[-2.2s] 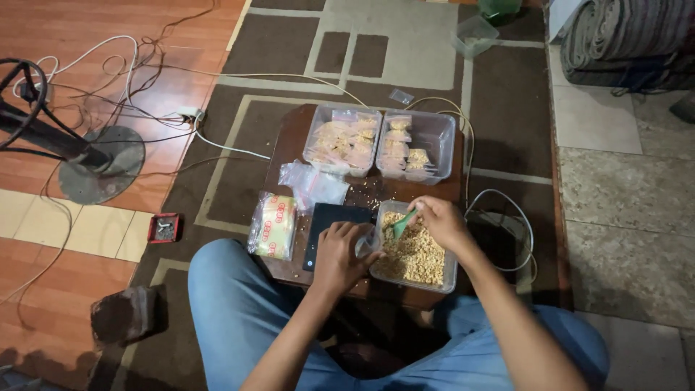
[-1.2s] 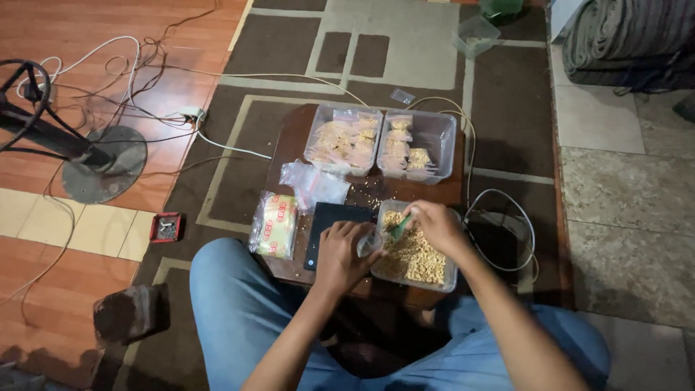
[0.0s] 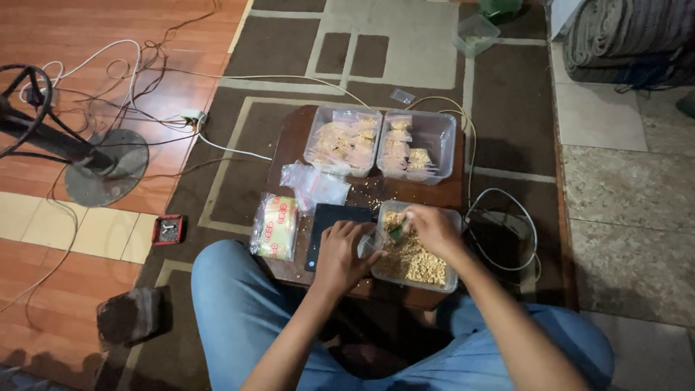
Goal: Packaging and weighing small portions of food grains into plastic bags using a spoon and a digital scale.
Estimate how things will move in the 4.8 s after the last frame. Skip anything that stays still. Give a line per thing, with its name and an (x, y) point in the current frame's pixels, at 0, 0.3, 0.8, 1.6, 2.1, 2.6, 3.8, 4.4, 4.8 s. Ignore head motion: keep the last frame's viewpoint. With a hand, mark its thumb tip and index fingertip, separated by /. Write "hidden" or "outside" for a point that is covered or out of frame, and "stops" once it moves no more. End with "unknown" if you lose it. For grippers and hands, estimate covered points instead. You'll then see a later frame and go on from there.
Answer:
green plastic spoon: (399, 230) (405, 223) (401, 217) (392, 234) (400, 222) (404, 216) (404, 226) (388, 229) (395, 234)
right hand: (409, 214)/(401, 215) (415, 206)/(405, 208) (421, 197)/(409, 200) (404, 218)/(395, 218) (420, 201)/(408, 205) (426, 205)/(414, 209) (421, 207)/(409, 211) (410, 221)/(394, 224) (408, 223)/(399, 219)

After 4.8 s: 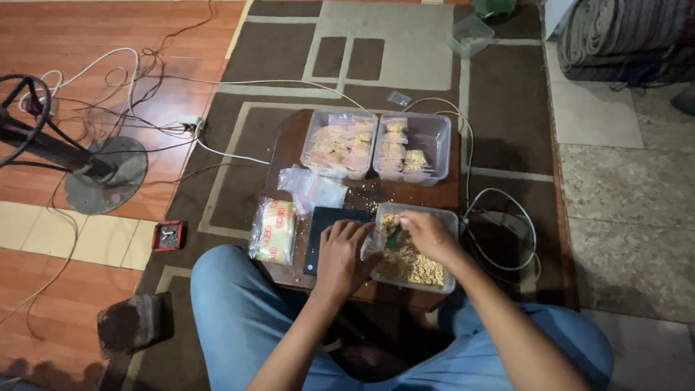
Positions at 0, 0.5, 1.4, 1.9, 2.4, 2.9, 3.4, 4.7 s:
green plastic spoon: (394, 236) (405, 221) (406, 228) (397, 223) (405, 221) (405, 227) (382, 237) (381, 235)
right hand: (406, 224)/(398, 221) (424, 200)/(411, 202) (418, 211)/(407, 215) (416, 208)/(402, 213) (414, 209)/(405, 210) (422, 208)/(409, 210) (400, 231)/(387, 232) (402, 225)/(388, 228)

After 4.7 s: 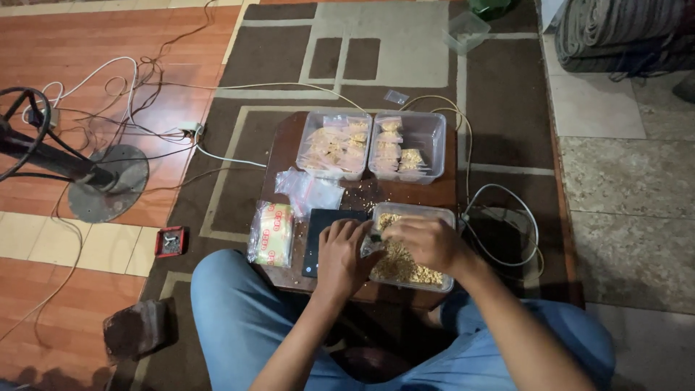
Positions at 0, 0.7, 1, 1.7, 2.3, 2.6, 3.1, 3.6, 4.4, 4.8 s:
green plastic spoon: (378, 237) (397, 235) (406, 220) (395, 234) (405, 226) (407, 224) (400, 219) (390, 218) (391, 224) (392, 224)
small clear plastic bag: (370, 245) (368, 246) (372, 245) (369, 246) (371, 245) (374, 244) (373, 245) (352, 233) (348, 245) (340, 248)
left hand: (382, 255)/(372, 223) (381, 255)/(372, 226) (384, 259)/(374, 226) (384, 252)/(371, 224) (381, 258)/(374, 224) (382, 259)/(375, 225) (385, 258)/(376, 225) (367, 244)/(348, 218) (357, 258)/(345, 225) (348, 250)/(334, 218)
right hand: (398, 226)/(385, 230) (409, 219)/(400, 219) (426, 202)/(412, 205) (407, 219)/(395, 217) (417, 209)/(407, 211) (420, 206)/(408, 211) (419, 202)/(406, 204) (421, 214)/(403, 217) (410, 218)/(397, 220) (412, 217)/(398, 220)

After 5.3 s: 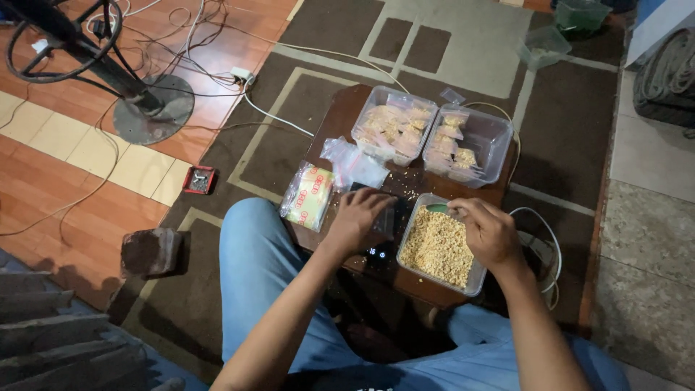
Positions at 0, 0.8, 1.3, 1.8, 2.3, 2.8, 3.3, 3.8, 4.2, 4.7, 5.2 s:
green plastic spoon: (440, 209) (445, 224) stops
small clear plastic bag: (383, 220) (373, 223) (408, 251) (404, 255) (416, 241) (447, 138) hidden hidden hidden hidden hidden
left hand: (389, 236)/(395, 199) (379, 224)/(367, 223) (407, 256)/(399, 250) (401, 258)/(391, 265) (393, 251)/(386, 227) (255, 243)/(253, 227) (249, 216)/(245, 212) (250, 215)/(246, 212) (254, 215)/(250, 212) (258, 217)/(251, 214) (259, 215)/(255, 211)
right hand: (462, 206)/(448, 204) (477, 208)/(476, 217) (412, 250)/(415, 250) (412, 254)/(412, 253) (432, 228)/(429, 228) (454, 157)/(452, 156) (440, 164)/(444, 164) (433, 133)/(440, 147) (437, 123)/(446, 134) (433, 101)/(437, 104) (335, 153)/(339, 146)

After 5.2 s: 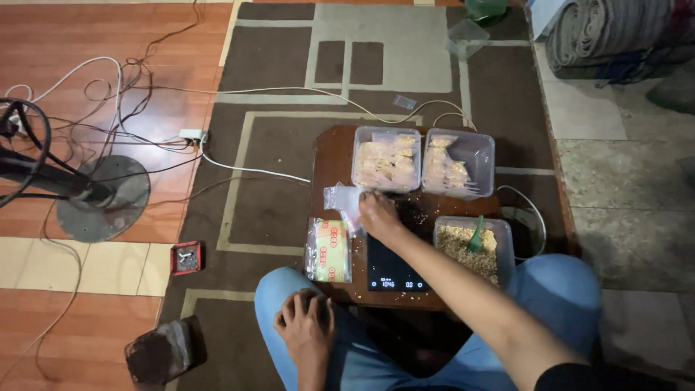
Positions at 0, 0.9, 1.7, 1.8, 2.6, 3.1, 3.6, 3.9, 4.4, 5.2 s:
small clear plastic bag: hidden (383, 213) (441, 307) (442, 310) (463, 313) (464, 329) (462, 333) (464, 327) (459, 322) (431, 300)
left hand: (329, 303)/(321, 299) (336, 299)/(335, 294) (449, 300)/(433, 302) (449, 302)/(430, 305) (482, 325)/(469, 319) (479, 344)/(475, 323) (479, 353)/(464, 339) (485, 353)/(466, 328) (473, 341)/(467, 318) (444, 316)/(436, 294)
right hand: (363, 210)/(364, 202) (390, 218)/(384, 211) (455, 298)/(449, 289) (457, 298)/(452, 292) (465, 309)/(473, 311) (465, 341)/(455, 332) (458, 350)/(448, 330) (462, 333)/(454, 331) (458, 327)/(454, 327) (468, 300)/(474, 296)

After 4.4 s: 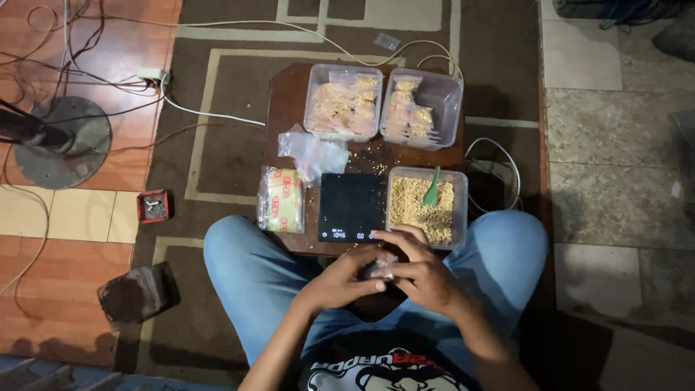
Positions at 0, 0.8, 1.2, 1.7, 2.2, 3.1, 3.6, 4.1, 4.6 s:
green plastic spoon: (432, 190) (432, 190) (427, 191) (432, 194) (419, 194) (412, 201) (418, 190) stops
small clear plastic bag: (380, 269) (358, 247) (373, 249) (382, 237) (396, 215) (402, 204) (394, 198) (390, 204) (390, 203)
left hand: (387, 287)/(391, 266) (368, 263)/(365, 242) (380, 268)/(377, 240) (390, 251)/(386, 230) (406, 233)/(394, 205) (419, 212)/(409, 192) (407, 208)/(394, 184) (401, 220)/(395, 189) (401, 214)/(394, 185)
right hand: (380, 274)/(376, 274) (400, 248)/(406, 245) (432, 178)/(436, 163) (433, 183)/(430, 182) (430, 182)/(424, 184) (430, 193)/(420, 192) (431, 184)/(423, 184) (444, 179)/(433, 182) (444, 181)/(433, 182)

